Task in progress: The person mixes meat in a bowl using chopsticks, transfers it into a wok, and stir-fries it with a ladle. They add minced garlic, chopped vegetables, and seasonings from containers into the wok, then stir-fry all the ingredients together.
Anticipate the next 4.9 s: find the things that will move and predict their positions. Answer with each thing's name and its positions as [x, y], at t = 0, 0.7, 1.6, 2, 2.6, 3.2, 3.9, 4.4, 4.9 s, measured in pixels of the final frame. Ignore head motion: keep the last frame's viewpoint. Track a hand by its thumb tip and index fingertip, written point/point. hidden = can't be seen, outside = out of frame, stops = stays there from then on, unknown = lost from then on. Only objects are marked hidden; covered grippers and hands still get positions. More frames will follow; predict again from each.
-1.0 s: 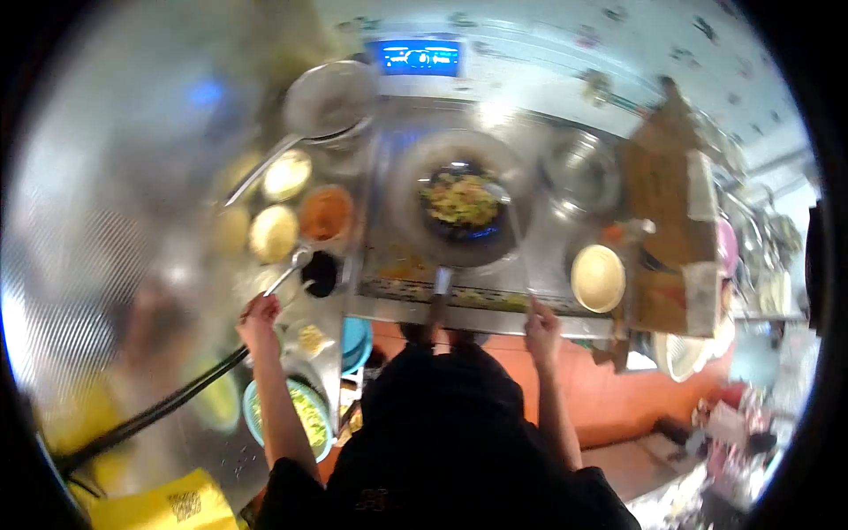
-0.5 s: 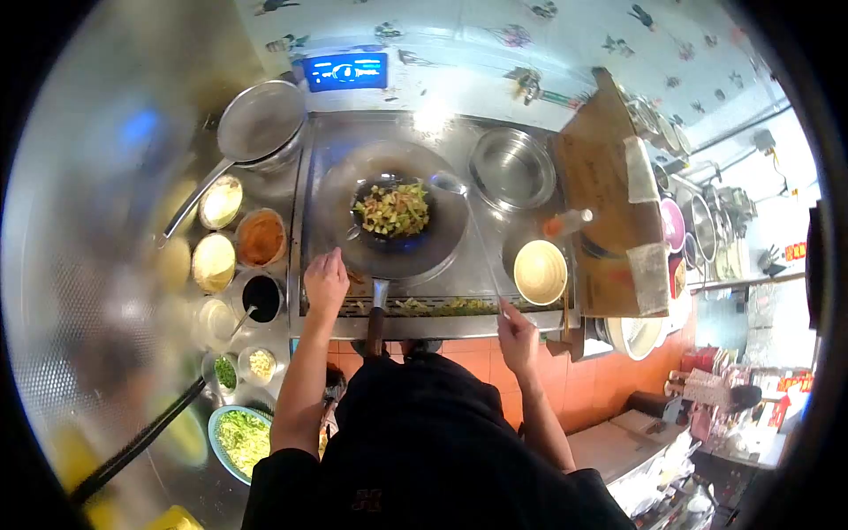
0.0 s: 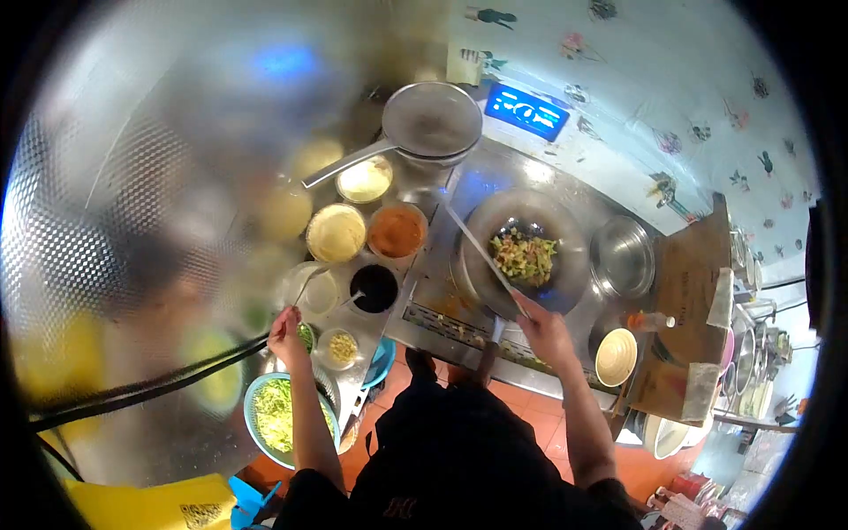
long metal ladle: [472, 238] [373, 207] [534, 273] [485, 259] [418, 261] [459, 257] [401, 250] [350, 263] [394, 249]
small metal spoon: [306, 284] [295, 303] stops
left hand: [289, 314]/[289, 308] [280, 317]/[280, 312] [352, 328]/[354, 330] [379, 334]/[380, 343] [359, 343]/[364, 355] [379, 333]/[380, 346] [389, 336]/[386, 345] [351, 341]/[350, 344] [334, 320]/[335, 305]
right hand: [523, 321]/[520, 292] [405, 251]/[405, 236] [550, 360]/[552, 339] [522, 348]/[517, 324] [461, 322]/[457, 300] [511, 328]/[498, 310] [456, 328]/[450, 303] [394, 313]/[389, 294] [454, 318]/[442, 299]

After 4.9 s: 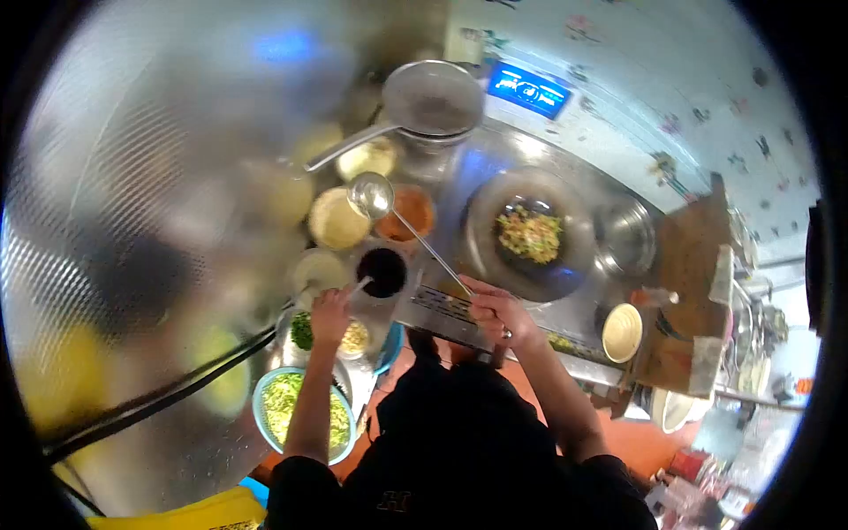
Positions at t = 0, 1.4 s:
long metal ladle: [409, 231] [573, 261]
right hand: [475, 299]/[461, 280] [575, 348]/[580, 327]

